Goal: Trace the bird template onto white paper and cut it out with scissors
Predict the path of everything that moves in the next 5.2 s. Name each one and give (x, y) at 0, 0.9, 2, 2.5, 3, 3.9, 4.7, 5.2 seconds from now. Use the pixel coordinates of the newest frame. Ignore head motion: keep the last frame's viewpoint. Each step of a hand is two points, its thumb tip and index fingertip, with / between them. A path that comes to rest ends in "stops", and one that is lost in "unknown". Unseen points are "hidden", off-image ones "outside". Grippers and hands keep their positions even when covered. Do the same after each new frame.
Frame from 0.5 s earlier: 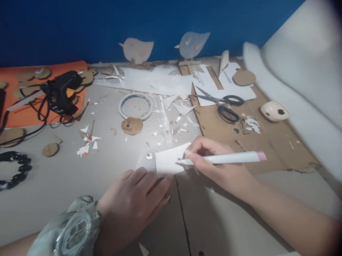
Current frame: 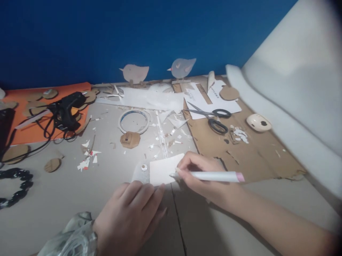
white pen with pink end: (208, 176) (208, 176) (212, 174) (210, 176) (243, 163) (213, 132) (215, 140) (215, 140)
black-handled scissors: (209, 116) (209, 116) (209, 116) (209, 116) (209, 116) (209, 116) (209, 116) (218, 121)
white paper piece: (165, 170) (164, 169) (165, 169) (165, 169) (171, 172) (160, 179) (192, 157) (180, 151)
left hand: (162, 203)/(163, 188) (162, 203)/(163, 187) (162, 205)/(164, 186) (162, 206)/(164, 186) (150, 184)/(151, 162) (141, 170)/(139, 150) (179, 135)/(178, 124) (168, 130)/(173, 120)
right hand: (179, 170)/(185, 175) (177, 173)/(185, 177) (182, 171)/(189, 177) (179, 173)/(186, 178) (207, 151)/(205, 144) (207, 136)/(193, 124) (231, 118)/(228, 111) (234, 129)/(232, 127)

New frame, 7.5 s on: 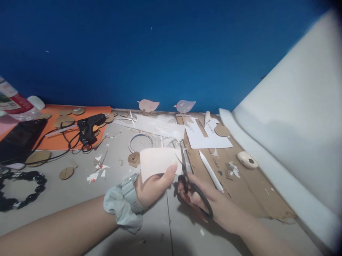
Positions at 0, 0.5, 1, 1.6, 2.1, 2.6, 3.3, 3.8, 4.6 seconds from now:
black-handled scissors: (185, 172) (186, 172) (184, 173) (189, 169) (232, 167) (187, 176) (187, 177) (185, 173) (182, 172)
white paper piece: (159, 162) (160, 161) (161, 158) (162, 156) (185, 158) (175, 147) (174, 149) (173, 147) (169, 149)
left hand: (175, 163)/(178, 165) (177, 162)/(176, 177) (175, 162)/(169, 186) (176, 162)/(174, 180) (186, 171)/(179, 189) (175, 162)/(173, 175) (175, 163)/(173, 179) (174, 161)/(171, 176) (169, 156)/(168, 176)
right hand: (187, 190)/(183, 193) (187, 189)/(188, 194) (186, 190)/(189, 196) (188, 183)/(188, 188) (197, 169)/(204, 171) (196, 202)/(189, 203) (194, 196)/(186, 200) (187, 189)/(187, 199) (183, 191)/(191, 199)

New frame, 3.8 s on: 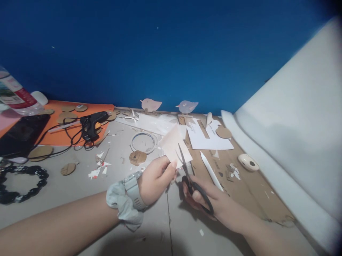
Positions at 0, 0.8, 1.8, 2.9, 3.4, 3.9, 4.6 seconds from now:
white paper piece: (175, 146) (172, 148) (173, 148) (174, 151) (175, 151) (175, 156) (176, 160)
left hand: (177, 160)/(173, 175) (171, 155)/(169, 175) (172, 155)/(170, 174) (172, 157)/(169, 175) (169, 153)/(167, 169) (172, 155)/(174, 168) (174, 156)/(174, 172)
right hand: (189, 188)/(188, 199) (184, 190)/(192, 199) (184, 186)/(193, 196) (183, 188)/(195, 197) (184, 187)/(193, 198) stops

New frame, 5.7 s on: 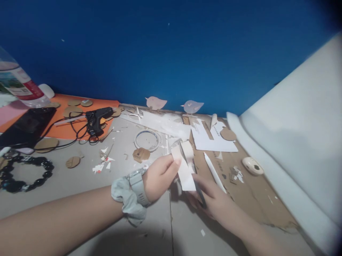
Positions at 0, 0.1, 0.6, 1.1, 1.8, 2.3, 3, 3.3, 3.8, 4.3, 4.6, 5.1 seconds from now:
black-handled scissors: (192, 173) (192, 173) (192, 172) (191, 172) (190, 170) (218, 159) (250, 145) (251, 148) (242, 159) (257, 169) (247, 173) (220, 172)
white paper piece: (183, 166) (183, 166) (183, 170) (184, 174) (185, 178) (183, 183) (213, 147) (213, 152) stops
white paper strip: hidden hidden hidden hidden hidden (173, 134) (168, 127) (188, 130) (201, 158) (200, 161) (193, 162) (192, 157)
left hand: (181, 157)/(181, 171) (180, 157)/(182, 168) (179, 154)/(185, 162) (180, 156)/(187, 166) (182, 158)/(183, 173) (188, 164)/(179, 170) (174, 129)/(172, 121) (186, 119)/(177, 122) (189, 150)/(184, 154) (178, 154)/(179, 165) (174, 150)/(175, 159) (192, 171)/(187, 183)
right hand: (186, 187)/(187, 194) (186, 186)/(187, 194) (187, 191)/(189, 196) (187, 188)/(189, 194) (189, 188)/(188, 193) (204, 170)/(200, 171) (235, 148)/(234, 140) (235, 152)/(228, 147) (217, 165)/(218, 164) (220, 166)/(223, 172) (211, 172)/(214, 176) (194, 176)/(196, 180)

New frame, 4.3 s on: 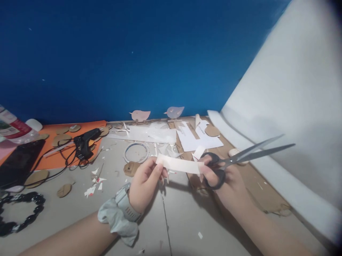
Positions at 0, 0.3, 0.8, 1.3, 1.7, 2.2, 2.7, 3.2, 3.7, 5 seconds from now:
black-handled scissors: (229, 162) (223, 167) (201, 171) (181, 179) (178, 182) (177, 181) (177, 179) (176, 178) (174, 178) (173, 177)
white paper strip: (180, 165) (175, 167) (174, 163) (160, 155) (162, 158) (163, 157) (160, 156) (158, 156) (158, 156) (159, 164)
left hand: (161, 162)/(164, 173) (157, 159)/(160, 168) (176, 176)/(175, 189) (162, 166)/(167, 172) (164, 168)/(169, 177) (164, 169)/(170, 169) (164, 167)/(167, 173) (162, 163)/(164, 176) (162, 164)/(163, 177) (160, 163)/(166, 173)
right hand: (199, 166)/(203, 171) (194, 172)/(198, 176) (178, 180)/(182, 183) (181, 189)/(178, 200) (179, 194)/(180, 211) (177, 195)/(178, 205) (175, 194)/(179, 205) (174, 194)/(182, 206) (173, 193)/(183, 206) (171, 193)/(181, 206)

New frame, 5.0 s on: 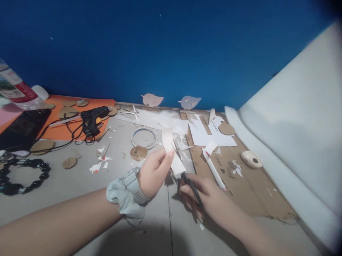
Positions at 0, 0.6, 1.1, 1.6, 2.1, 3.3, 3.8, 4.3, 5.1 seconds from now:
black-handled scissors: (183, 168) (184, 167) (186, 167) (186, 165) (187, 163) (186, 161) (184, 162) (187, 162) (202, 158)
white paper strip: (172, 151) (175, 154) (176, 158) (178, 161) (181, 165) (182, 169) (181, 172) (184, 175) (182, 171)
left hand: (174, 151)/(176, 162) (175, 151)/(179, 163) (174, 152)/(175, 165) (177, 154)/(176, 170) (177, 155)/(175, 171) (180, 159)/(183, 169) (173, 151)/(175, 163) (176, 154)/(177, 168) (178, 154)/(178, 158)
right hand: (180, 183)/(188, 196) (178, 181)/(186, 195) (178, 183)/(184, 196) (180, 187)/(183, 195) (186, 190)/(182, 192) (185, 184)/(182, 193) (187, 188)/(185, 196) (186, 187)/(183, 193) (203, 163)/(189, 178)

